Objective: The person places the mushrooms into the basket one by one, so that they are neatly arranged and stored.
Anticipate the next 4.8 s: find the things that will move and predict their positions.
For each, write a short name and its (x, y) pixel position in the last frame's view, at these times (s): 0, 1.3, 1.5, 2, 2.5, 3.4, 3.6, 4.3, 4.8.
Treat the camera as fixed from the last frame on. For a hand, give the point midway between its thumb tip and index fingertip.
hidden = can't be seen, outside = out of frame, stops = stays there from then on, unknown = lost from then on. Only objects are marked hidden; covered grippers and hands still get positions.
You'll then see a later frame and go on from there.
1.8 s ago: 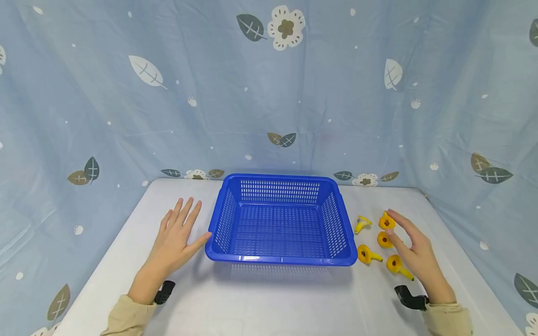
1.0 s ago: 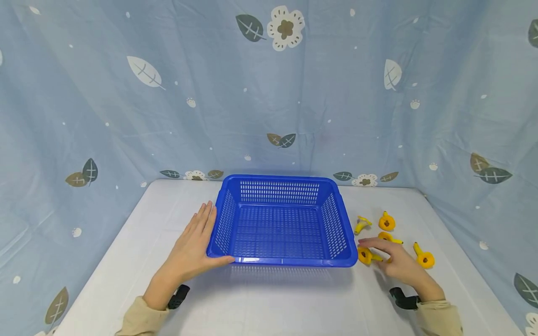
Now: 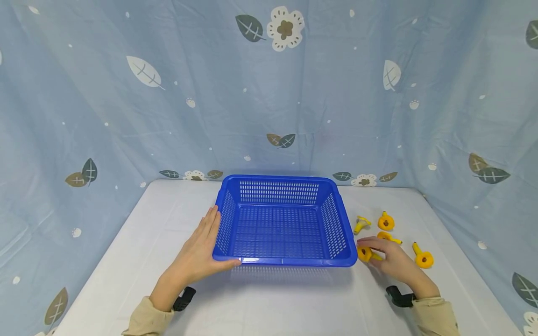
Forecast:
yellow mushroom: (367, 254) (367, 217) (361, 208) (343, 191) (322, 177) (275, 173) (269, 177) (257, 193) (254, 207)
right hand: (363, 255) (367, 219) (361, 211) (343, 191) (322, 173) (272, 168) (265, 172) (253, 189) (250, 203)

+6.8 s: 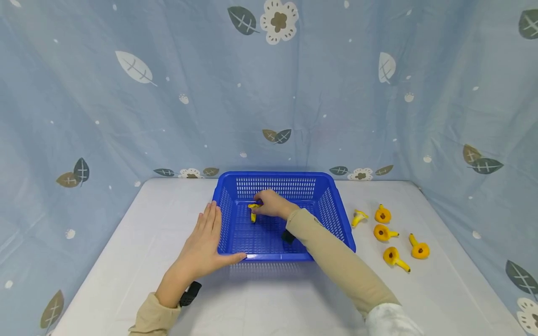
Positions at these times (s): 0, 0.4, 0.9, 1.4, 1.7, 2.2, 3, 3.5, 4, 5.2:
right hand: (250, 207) (253, 192) (273, 171) (320, 154) (355, 158) (371, 188) (362, 208) (359, 212) (358, 213) (363, 203)

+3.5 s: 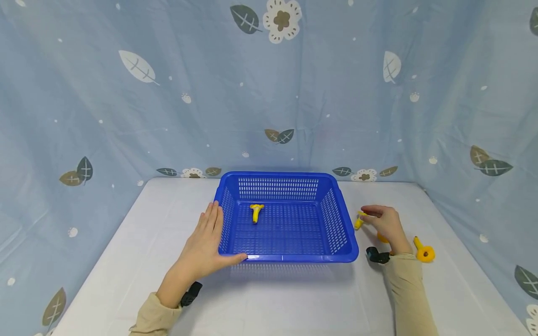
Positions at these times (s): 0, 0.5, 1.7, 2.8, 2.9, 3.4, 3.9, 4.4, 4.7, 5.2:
yellow mushroom: (360, 220) (359, 219) (360, 209) (361, 194) (359, 194) (340, 182) (316, 173) (290, 169) (281, 178) (279, 187)
right hand: (362, 214) (362, 215) (367, 204) (367, 190) (366, 189) (346, 177) (318, 166) (293, 164) (282, 172) (279, 184)

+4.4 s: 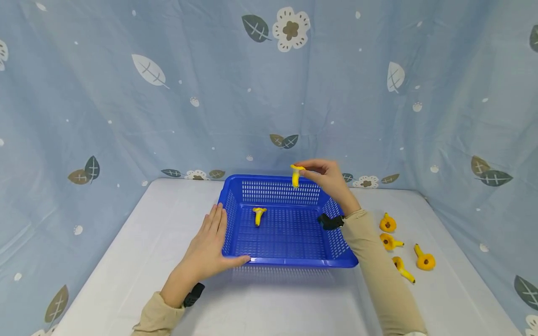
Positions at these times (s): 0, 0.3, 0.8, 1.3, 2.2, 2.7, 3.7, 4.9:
yellow mushroom: (296, 174) (287, 182) (283, 191) (280, 206) (280, 216) stops
right hand: (298, 169) (287, 176) (283, 188) (280, 203) (279, 215) (278, 215) (282, 200) (321, 180)

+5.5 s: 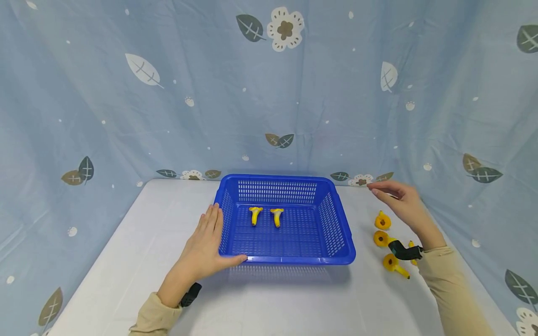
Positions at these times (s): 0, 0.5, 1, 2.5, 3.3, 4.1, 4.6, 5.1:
yellow mushroom: (394, 264) (394, 264) (394, 264) (394, 266) (389, 250) (371, 222) (351, 201) (326, 186)
right hand: (371, 191) (398, 227) (396, 262) (392, 267) (388, 247) (371, 219) (351, 198) (325, 181)

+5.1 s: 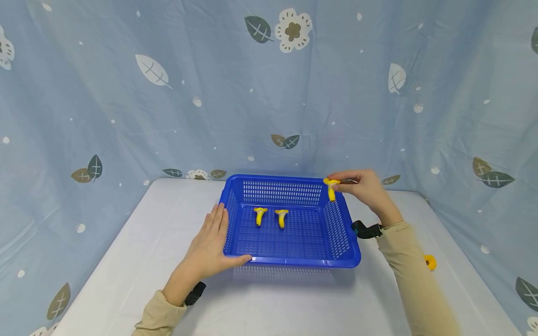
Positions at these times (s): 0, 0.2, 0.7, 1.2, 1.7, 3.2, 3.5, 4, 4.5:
yellow mushroom: (331, 188) (323, 184) (307, 191) (303, 202) (303, 209) (302, 215) stops
right hand: (331, 183) (322, 180) (306, 188) (303, 200) (301, 207) (302, 215) stops

